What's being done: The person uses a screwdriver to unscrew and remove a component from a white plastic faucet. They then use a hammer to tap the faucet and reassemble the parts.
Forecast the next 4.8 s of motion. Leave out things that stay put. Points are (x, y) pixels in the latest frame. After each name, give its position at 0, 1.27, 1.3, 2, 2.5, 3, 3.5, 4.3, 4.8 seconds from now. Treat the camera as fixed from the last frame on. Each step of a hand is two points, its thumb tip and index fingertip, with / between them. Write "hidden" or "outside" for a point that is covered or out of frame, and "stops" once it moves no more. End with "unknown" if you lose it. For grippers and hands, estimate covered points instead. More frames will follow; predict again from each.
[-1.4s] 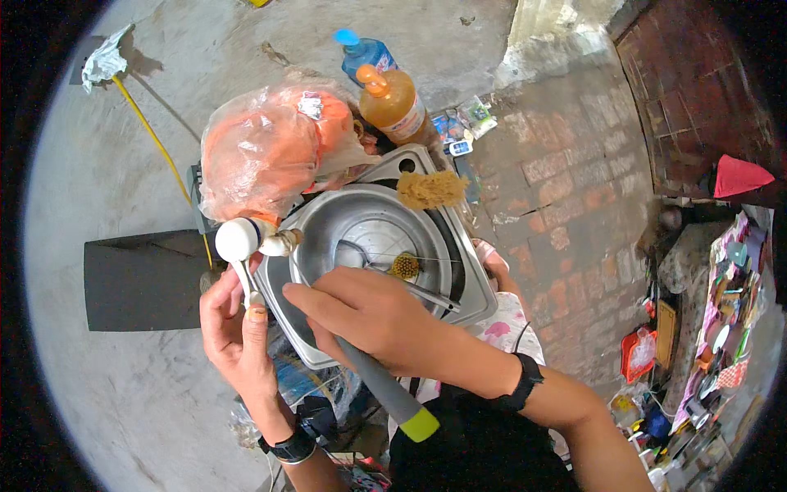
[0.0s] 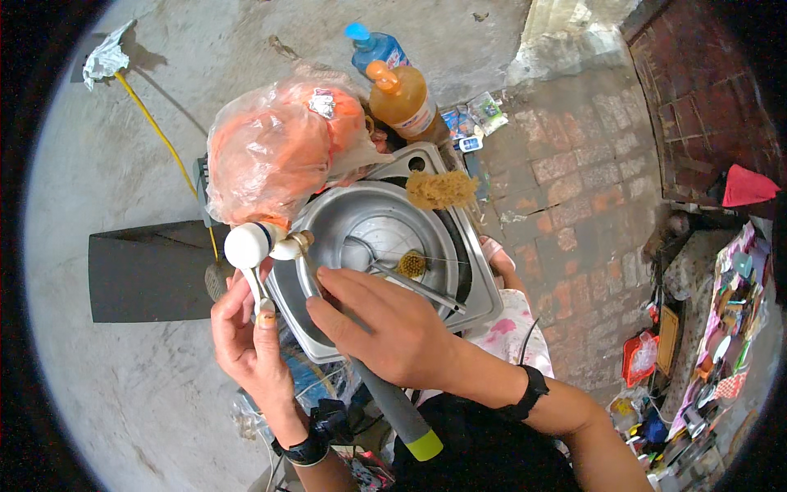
knife with gray handle and green end cap: (369, 375) (431, 284) (429, 283) (395, 284) (404, 274) (462, 296) (413, 345) (395, 297) (383, 279)
left hand: (264, 307)/(244, 279) (249, 308)/(234, 285) (248, 308)/(233, 286) (251, 316)/(240, 289) (249, 315)/(239, 289) (287, 312)/(265, 281) (322, 324)/(320, 313) (360, 287)/(373, 252) (367, 254)/(382, 233)
right hand: (340, 336)/(316, 301) (353, 270)/(333, 265) (351, 267)/(331, 262) (333, 271)/(310, 254) (332, 269)/(319, 261) (393, 274)/(367, 249) (378, 320)/(353, 301) (398, 312)/(350, 270) (372, 278)/(340, 252)

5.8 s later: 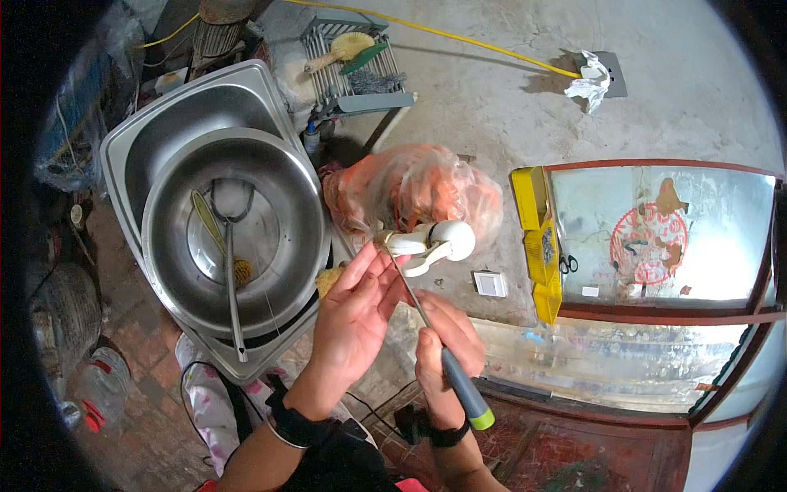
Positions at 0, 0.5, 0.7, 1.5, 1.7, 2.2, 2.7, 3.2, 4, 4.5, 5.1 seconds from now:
knife with gray handle and green end cap: (439, 348) (435, 354) (431, 349) (445, 338) (434, 327) (414, 352) (384, 352) (415, 339) (347, 330) (414, 323) (423, 315)
left hand: (371, 273)/(377, 239) (368, 272)/(373, 237) (369, 274)/(373, 239) (363, 271)/(369, 233) (366, 274)/(372, 235) (364, 280)/(382, 252) (363, 313)/(387, 296) (418, 312)/(435, 306) (337, 290)/(349, 282) (399, 292)/(427, 286) (411, 292)/(429, 284)
right hand: (417, 324)/(420, 304) (406, 329)/(410, 309) (408, 312)/(414, 296) (419, 310)/(419, 294) (412, 309)/(410, 290) (372, 332)/(397, 301) (367, 371)/(380, 322) (430, 291)/(459, 203) (425, 261)/(444, 219) (419, 264)/(438, 219) (424, 268)/(433, 224)

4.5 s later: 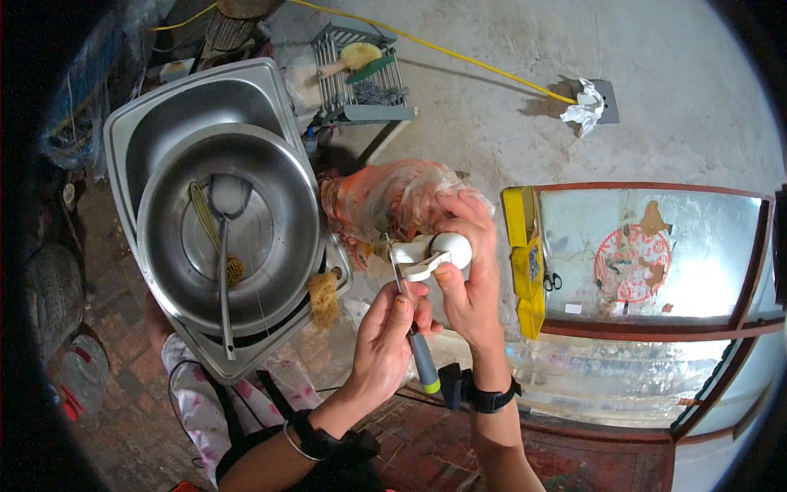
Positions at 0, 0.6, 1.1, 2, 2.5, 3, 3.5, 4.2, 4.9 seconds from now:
knife with gray handle and green end cap: (412, 326) (421, 319) (353, 321) (380, 332) (306, 319) (295, 317) (283, 296) (301, 258) (306, 230)
left hand: (400, 295)/(426, 291) (410, 296)/(428, 290) (328, 276)/(345, 274) (383, 292)/(401, 298) (339, 303)/(348, 308) (350, 301)/(345, 327) (322, 288)/(324, 315) (307, 283)/(300, 272) (314, 249)/(314, 241)
right hand: (422, 268)/(441, 227) (426, 272)/(436, 232) (430, 270)/(442, 229) (423, 277)/(436, 237) (419, 296)/(435, 249) (407, 323)/(423, 261) (404, 326)/(421, 266) (404, 325)/(417, 279) (402, 318)/(421, 269)

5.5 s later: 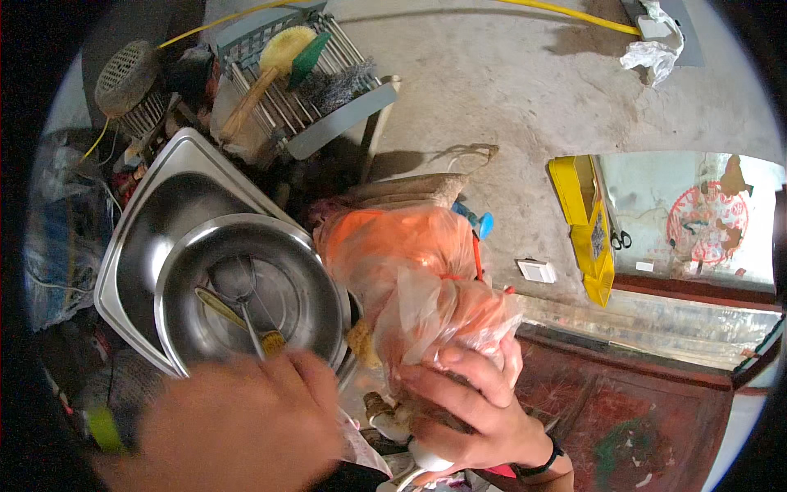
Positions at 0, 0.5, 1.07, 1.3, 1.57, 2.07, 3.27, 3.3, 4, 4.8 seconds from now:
knife with gray handle and green end cap: (228, 424) (220, 386) (208, 390) (260, 416) (307, 425) (298, 410) (375, 413) (374, 413) (377, 412) (392, 401)
left hand: (278, 413)/(257, 389) (287, 422)/(288, 407) (316, 410)/(294, 405) (292, 408)/(280, 408) (324, 421)/(314, 423) (331, 406)/(319, 417) (372, 408)/(376, 411) (378, 410)/(381, 412) (382, 408)/(387, 419) (397, 399)/(398, 398)
right hand: (409, 464)/(423, 429) (411, 460)/(423, 436) (417, 459)/(428, 428) (418, 463)/(429, 424) (417, 474)/(432, 426) (425, 473)/(445, 421) (437, 462)/(465, 392) (439, 463)/(467, 391) (438, 449)/(465, 383) (434, 457)/(462, 385)

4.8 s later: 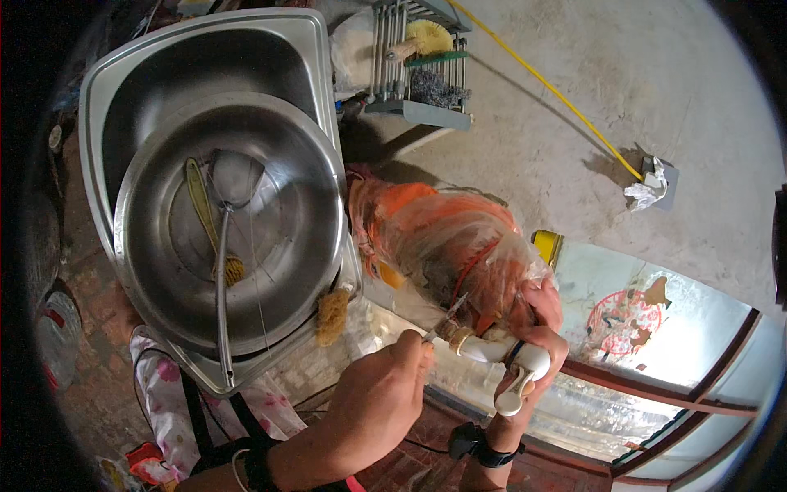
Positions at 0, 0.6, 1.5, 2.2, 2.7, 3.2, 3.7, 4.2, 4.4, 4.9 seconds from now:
knife with gray handle and green end cap: (406, 363) (414, 362) (424, 372) (372, 377) (409, 391) (413, 376) (341, 358) (341, 367) (340, 362) (326, 346)
left hand: (417, 359)/(411, 361) (431, 369)/(421, 364) (439, 362)/(442, 399) (395, 320)/(392, 353) (428, 356)/(426, 397) (432, 361)/(434, 380) (367, 352)/(372, 334) (378, 375)/(362, 367) (382, 372)/(362, 366) (364, 354)/(348, 347)

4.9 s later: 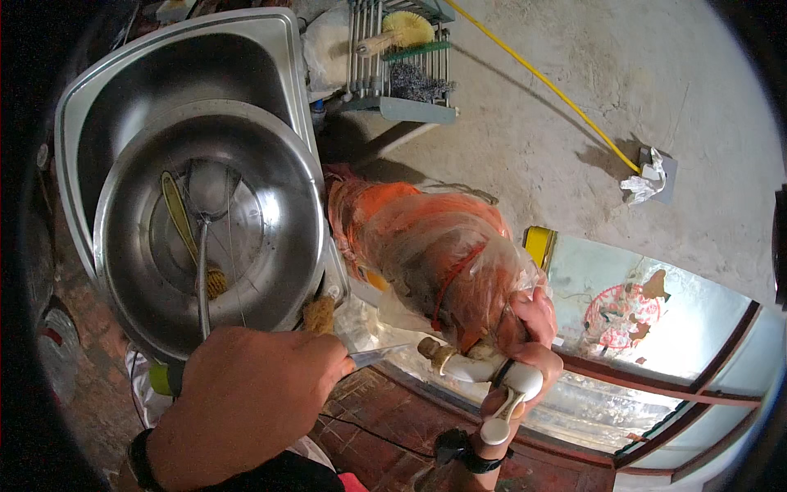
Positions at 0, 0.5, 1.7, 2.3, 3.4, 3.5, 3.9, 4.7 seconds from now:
knife with gray handle and green end cap: (301, 368) (303, 371) (310, 374) (307, 373) (300, 354) (315, 368) (321, 368) (356, 392)
left hand: (340, 375)/(325, 367) (358, 386)/(336, 378) (355, 397)/(343, 385) (352, 390)/(327, 382) (339, 360)/(323, 358) (350, 371)/(336, 370) (353, 379)/(343, 387) (377, 386)/(369, 382)
right hand: (495, 394)/(508, 348) (501, 383)/(512, 351) (498, 392)/(509, 350) (507, 397)/(511, 351) (500, 390)/(505, 351) (497, 395)/(504, 352) (489, 413)/(503, 350) (486, 422)/(487, 355)

